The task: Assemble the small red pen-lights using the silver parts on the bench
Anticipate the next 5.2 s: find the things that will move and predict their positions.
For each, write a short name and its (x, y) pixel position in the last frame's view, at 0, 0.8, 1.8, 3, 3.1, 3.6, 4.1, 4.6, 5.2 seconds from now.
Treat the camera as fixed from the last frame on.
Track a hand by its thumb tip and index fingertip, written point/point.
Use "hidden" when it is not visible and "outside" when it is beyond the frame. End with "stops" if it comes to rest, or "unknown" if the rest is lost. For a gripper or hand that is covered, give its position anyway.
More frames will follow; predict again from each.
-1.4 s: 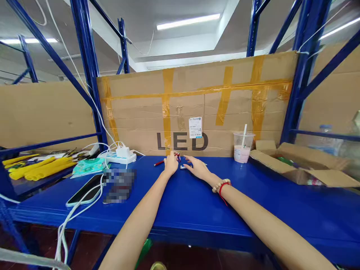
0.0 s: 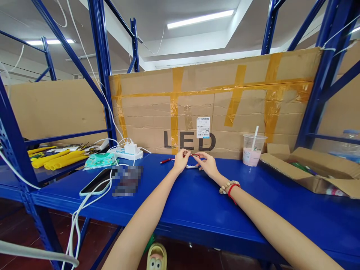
red pen-light barrel: (194, 155) (195, 156) (194, 157) (193, 156) (192, 156) (191, 159) (195, 165) (193, 166) (193, 168)
left hand: (189, 152)/(190, 154) (195, 153)/(194, 155) (191, 153)/(193, 159) (189, 152)/(191, 156) (186, 150)/(190, 155) (199, 160)/(199, 160) (200, 169)/(201, 166) (199, 169)/(199, 168) (191, 153)/(193, 155)
right hand: (194, 157)/(194, 154) (196, 156)/(195, 157) (195, 157)/(192, 156) (196, 156)/(197, 157) (196, 156)/(197, 156) (206, 153)/(205, 153) (209, 154)/(209, 154) (206, 156)/(206, 155) (196, 158)/(196, 157)

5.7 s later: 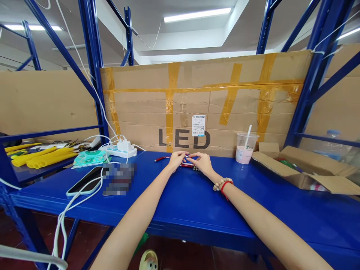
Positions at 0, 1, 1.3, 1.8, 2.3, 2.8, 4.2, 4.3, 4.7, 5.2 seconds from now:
left hand: (185, 153)/(189, 153) (185, 153)/(189, 154) (187, 153)/(190, 153) (185, 154)/(188, 153) (184, 154)/(188, 156) (189, 154)/(190, 155) stops
right hand: (187, 158)/(189, 157) (186, 159)/(186, 161) (187, 158)/(186, 158) (188, 157)/(186, 155) (187, 160)/(188, 161) (190, 156)/(191, 160) (191, 153)/(188, 152) (192, 153)/(189, 152) (201, 156)/(200, 158) (204, 157)/(204, 161)

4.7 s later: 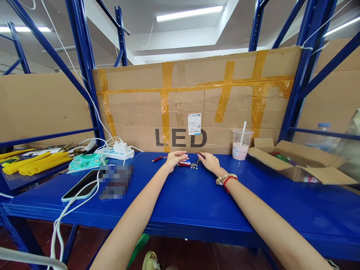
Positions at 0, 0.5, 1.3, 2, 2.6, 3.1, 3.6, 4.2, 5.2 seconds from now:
left hand: (188, 156)/(187, 152) (187, 155)/(187, 152) (187, 151)/(185, 149) (185, 152)/(184, 151) (174, 149)/(179, 151) (172, 150)/(175, 150) (170, 161)/(171, 156) (164, 159)/(162, 155) (168, 158)/(166, 157)
right hand: (199, 154)/(198, 157) (202, 155)/(201, 160) (197, 150)/(197, 154) (185, 156)/(184, 155) (192, 156)/(194, 159) (193, 157)/(192, 157) (199, 157)/(198, 155) (198, 156)/(197, 157) (195, 157)/(200, 158)

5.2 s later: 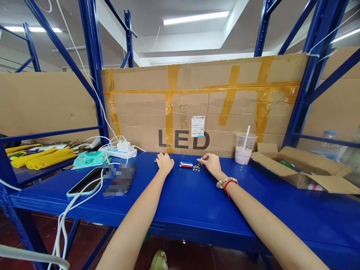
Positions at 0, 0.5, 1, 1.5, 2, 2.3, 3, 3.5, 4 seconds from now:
red pen-light barrel: hidden (155, 161) hidden hidden hidden (169, 157) (172, 158) (182, 155) (184, 154)
left hand: (170, 159)/(169, 158) (170, 159)/(169, 158) (167, 160)/(165, 157) (166, 161)/(165, 157) (166, 161)/(165, 158) (165, 162)/(165, 158) (166, 161)/(167, 157) (181, 154)/(185, 151) (182, 154)/(185, 149)
right hand: (198, 159)/(202, 161) (199, 158)/(201, 159) (198, 159)/(199, 158) (195, 161)/(195, 161) (196, 163)/(194, 162) (196, 163)/(194, 162) (200, 156)/(197, 156) (196, 153)/(195, 156) (189, 155)/(188, 160)

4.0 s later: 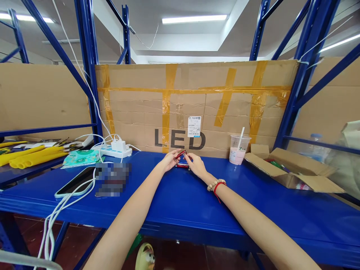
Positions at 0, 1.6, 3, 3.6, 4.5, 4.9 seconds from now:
left hand: (179, 154)/(181, 149) (180, 151)/(180, 157) (185, 156)/(187, 156) (184, 156)/(184, 155) (185, 156)/(182, 157) (186, 155)/(185, 155)
right hand: (185, 154)/(184, 160) (183, 156)/(181, 157) (188, 153)/(184, 154) (195, 153)/(194, 156) (193, 148)/(193, 153) (187, 148)/(187, 154)

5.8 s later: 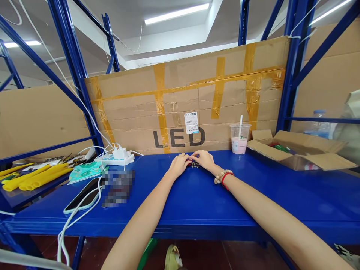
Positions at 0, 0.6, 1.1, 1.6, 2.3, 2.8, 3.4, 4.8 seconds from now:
red pen-light barrel: hidden hidden hidden hidden (186, 166) (187, 166) (187, 164) (178, 161)
red pen-light barrel: (188, 160) hidden hidden (186, 162) (185, 163) (186, 164) (187, 162) (176, 158)
silver-white pen barrel: hidden hidden hidden hidden hidden hidden (187, 163) (177, 159)
left hand: (191, 160)/(190, 161) (192, 165)/(192, 163) (191, 162)/(191, 162) (188, 162)/(186, 162) (186, 162)/(186, 162) (186, 169)/(186, 165) (188, 162)/(187, 159) (175, 160)/(169, 158)
right hand: (190, 156)/(191, 158) (190, 158)/(190, 160) (191, 157)/(193, 161) (192, 156)/(194, 159) (200, 154)/(203, 158) (197, 155)/(199, 158) (195, 155)/(197, 158) (199, 161)/(203, 163)

